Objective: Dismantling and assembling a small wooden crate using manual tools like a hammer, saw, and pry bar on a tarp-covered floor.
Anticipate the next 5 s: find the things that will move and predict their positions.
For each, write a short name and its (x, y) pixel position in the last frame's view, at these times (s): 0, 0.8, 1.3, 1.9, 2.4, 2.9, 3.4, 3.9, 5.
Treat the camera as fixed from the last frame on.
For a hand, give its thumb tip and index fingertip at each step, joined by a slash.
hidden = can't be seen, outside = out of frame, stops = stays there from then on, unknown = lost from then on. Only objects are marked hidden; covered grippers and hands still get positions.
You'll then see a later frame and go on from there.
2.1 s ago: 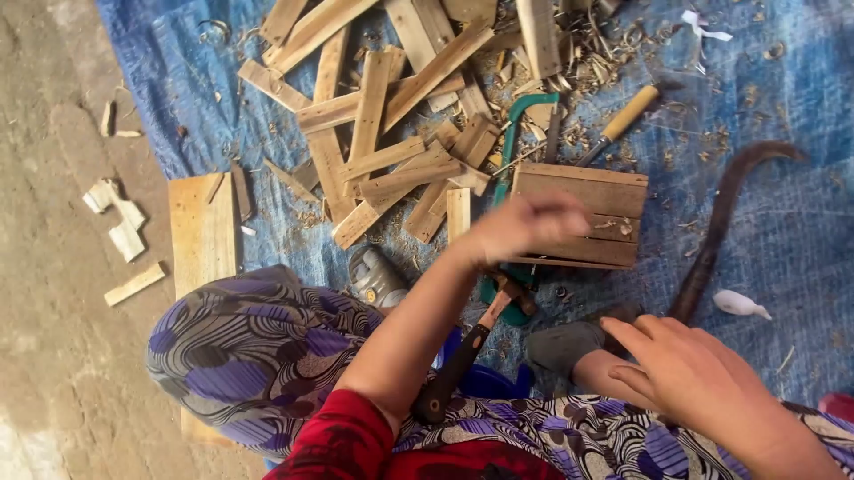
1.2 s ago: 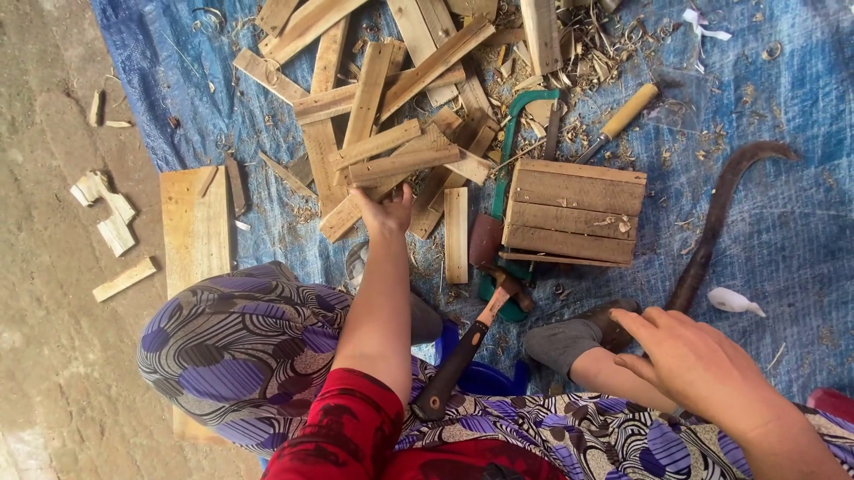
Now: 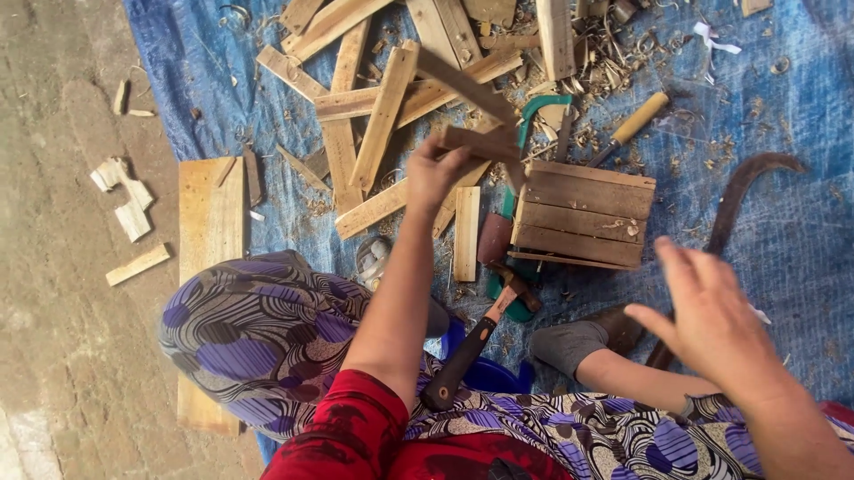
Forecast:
small cluster of nailed slats: (474, 117) (583, 217) (595, 202) (562, 188) (569, 189) (569, 191) (527, 183) (511, 194) (514, 193)
narrow wooden slat with nails: (478, 141) (593, 256) (601, 250) (578, 238) (580, 226) (589, 218) (726, 184) (556, 176) (558, 203)
left hand: (467, 153)/(464, 140) (550, 255)/(579, 247) (569, 266)/(594, 237) (555, 211)/(569, 218) (581, 223)/(592, 212) (573, 253)/(576, 251) (528, 229)/(533, 217) (520, 222)/(505, 199) (530, 191)/(530, 199)
right hand: (632, 307)/(665, 239) (652, 281)/(657, 251) (651, 260)/(681, 237) (635, 222)/(658, 182) (623, 219)/(642, 202) (611, 203)/(634, 189) (618, 217)/(623, 207) (570, 226)/(574, 221) (567, 213)/(579, 193)

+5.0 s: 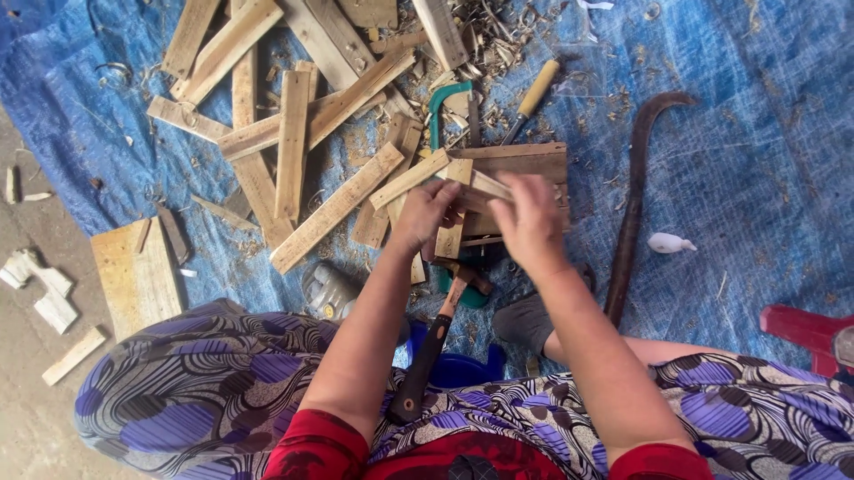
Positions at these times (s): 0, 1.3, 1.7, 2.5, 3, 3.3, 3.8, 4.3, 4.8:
small cluster of nailed slats: (447, 189) (459, 181) (447, 182) (408, 140) stops
narrow wooden slat with nails: (483, 191) (482, 188) (480, 186) (452, 184) (425, 189) (369, 170) (321, 169) stops
short pale wooden slat: (407, 237) (407, 237) (407, 237) (407, 237) (407, 237) (407, 237) (360, 215) (326, 190) (326, 190)
left hand: (455, 185)/(459, 192) (474, 191)/(466, 208) (473, 189)/(470, 201) (404, 169)/(407, 162) (400, 171)/(396, 166) (360, 153)/(366, 152) (311, 156)/(315, 150) (314, 159)/(317, 151) (318, 156)/(321, 150)
right hand: (494, 198)/(499, 177) (484, 205)/(484, 200) (481, 203)/(481, 203) (508, 188)/(510, 184) (483, 199)/(483, 201) (451, 201)/(442, 205) (348, 268)/(346, 244) (420, 201)/(393, 186) (413, 218)/(418, 214)

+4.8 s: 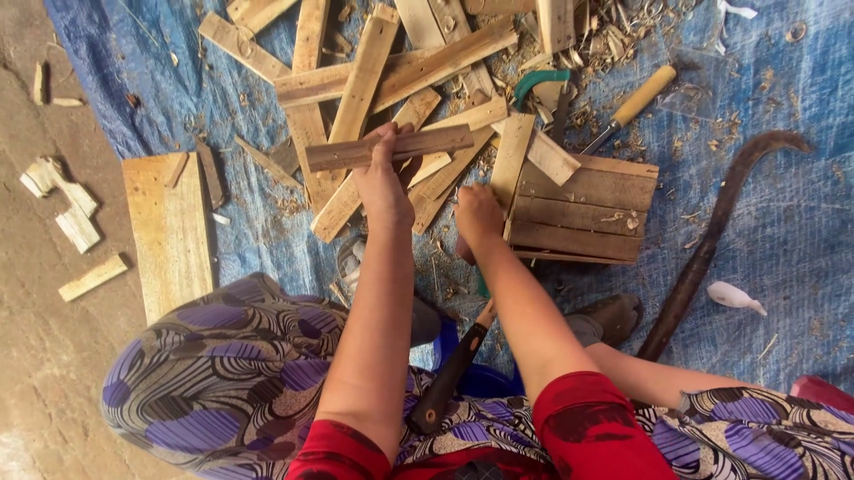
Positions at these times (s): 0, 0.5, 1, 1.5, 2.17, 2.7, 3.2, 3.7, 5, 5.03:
claw hammer with black grip: (467, 347) (467, 347) (467, 347) (467, 347) (467, 347) (467, 347) (467, 347) (467, 347) (538, 255) (535, 254)
narrow wooden slat with nails: (390, 147) (392, 156) (401, 150) (430, 145) (438, 148) (451, 158) (474, 172) (486, 187) (458, 207) (457, 206)
left hand: (387, 131)/(389, 123) (392, 140)/(392, 131) (401, 135)/(401, 127) (434, 130)/(436, 124) (445, 130)/(447, 127) (458, 146)/(458, 143) (469, 158)/(480, 157) (461, 163)/(469, 167) (438, 213)/(422, 219) (438, 213)/(422, 220)
right hand: (457, 207)/(464, 203) (448, 216)/(454, 213) (445, 233)/(448, 232) (471, 222)/(470, 221) (514, 221)/(503, 208) (517, 212)/(523, 214) (735, 112)/(746, 101) (534, 259)/(536, 284) (529, 244)/(528, 256) (529, 244)/(527, 256)

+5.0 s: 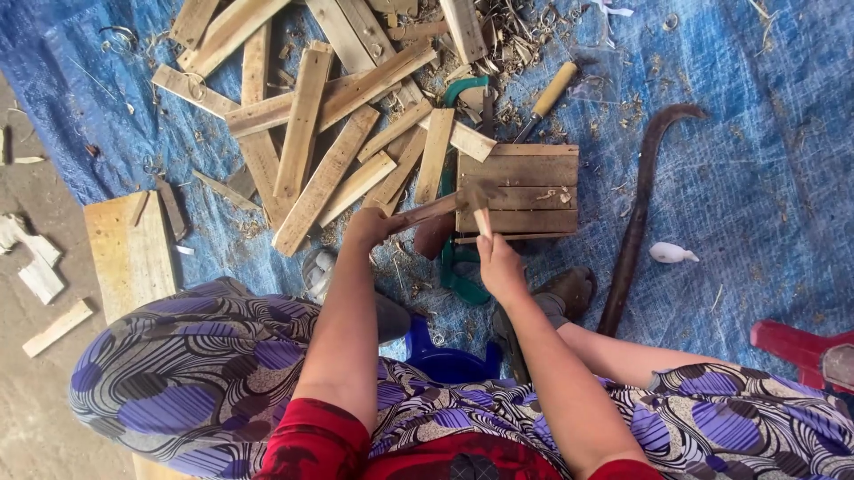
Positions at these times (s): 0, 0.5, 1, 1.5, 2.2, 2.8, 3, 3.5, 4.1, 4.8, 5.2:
claw hammer with black grip: (490, 241) (491, 242) (513, 270) (541, 238) (425, 351) (415, 351) (415, 351) (415, 351) (415, 351) (404, 359) (405, 358)
narrow wooden slat with nails: (419, 213) (420, 213) (431, 181) (430, 174) (489, 185) (506, 211) (499, 210) (479, 221) (441, 231) (413, 239) (413, 239)
left hand: (402, 222)/(389, 231) (403, 219)/(389, 228) (422, 198)/(420, 222) (427, 197)/(433, 222) (461, 194)/(457, 223) (482, 205)/(469, 232) (472, 199)/(466, 213) (514, 237)/(494, 244) (420, 232)/(402, 236) (315, 231)/(294, 212) (320, 216)/(310, 208)
right hand: (485, 234)/(487, 247) (488, 235)/(487, 246) (505, 236)/(492, 243) (512, 238)/(514, 214) (442, 341)/(427, 319) (558, 203)/(549, 210) (546, 215)/(535, 228) (514, 224)/(502, 237) (661, 107)/(667, 116) (417, 310)/(411, 297) (418, 335)/(407, 320)

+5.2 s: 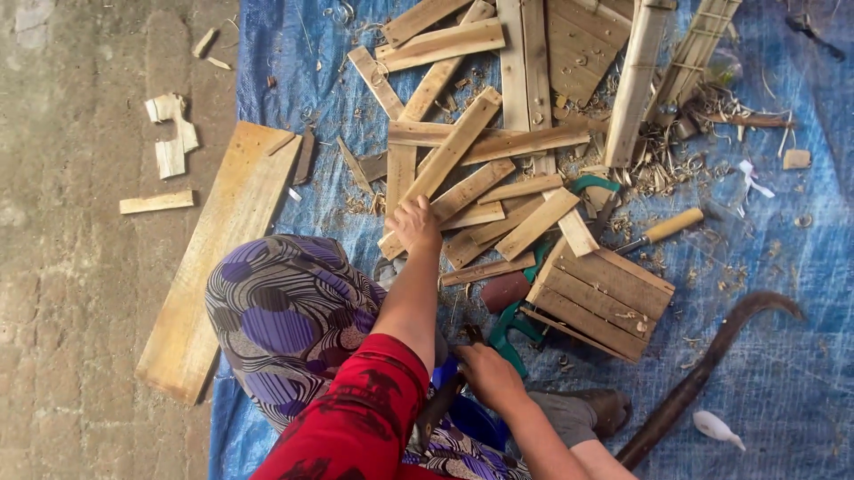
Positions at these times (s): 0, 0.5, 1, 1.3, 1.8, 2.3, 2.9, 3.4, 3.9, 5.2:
claw hammer with black grip: (450, 387) (439, 419) (484, 440) stops
U-shaped frame of three nailed boards: (430, 144) (389, 154) (367, 129) (409, 95) (592, 57) outside (664, 1) outside outside (781, 42)
left hand: (424, 218)/(420, 207) (375, 196)/(361, 175) (367, 175)/(358, 163) (384, 164)/(388, 149) (542, 162)/(547, 144) (701, 182)/(701, 146) (683, 217)/(695, 189) (650, 226)/(657, 217) (618, 236)/(596, 244) (695, 259)/(659, 272)
right hand: (466, 371)/(461, 352) (465, 384)/(457, 363) (631, 357)/(627, 320) (631, 321)/(652, 266) (717, 262)/(785, 250) (696, 248)/(752, 241) (694, 294)/(711, 279) (835, 278)/outside outside (745, 329)/(770, 317)

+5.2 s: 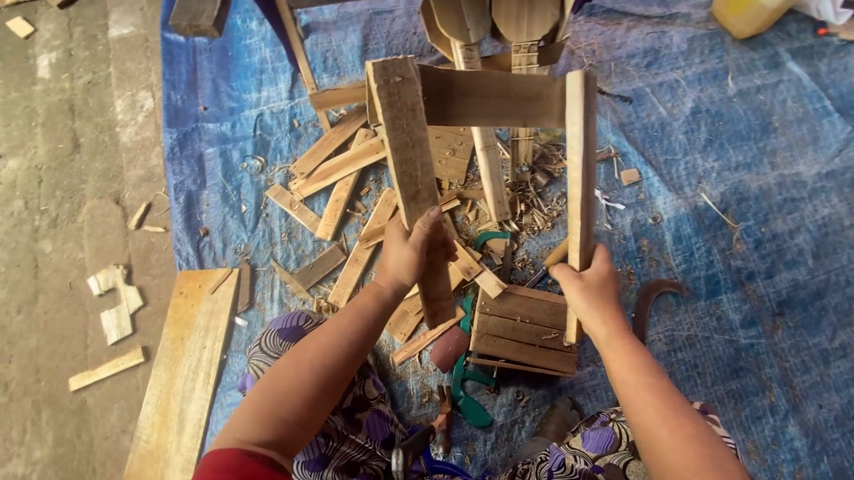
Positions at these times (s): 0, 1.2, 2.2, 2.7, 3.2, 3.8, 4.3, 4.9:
U-shaped frame of three nailed boards: (487, 103) (464, 228) (453, 176) (461, 172) (486, 170) (474, 178) (455, 192) (448, 215)
left hand: (450, 209)/(447, 228) (489, 256)/(476, 250) (421, 167)/(437, 146) (458, 201)/(439, 165) (465, 187)/(453, 162) (458, 193)/(454, 171) (431, 184)/(419, 148) (462, 219)/(462, 202)
right hand: (549, 265)/(569, 255) (462, 312)/(473, 261) (519, 327)/(512, 305) (503, 335)/(486, 309) (516, 381)/(494, 349) (496, 364)/(477, 332) (500, 335)/(497, 341) (452, 432)/(423, 395)

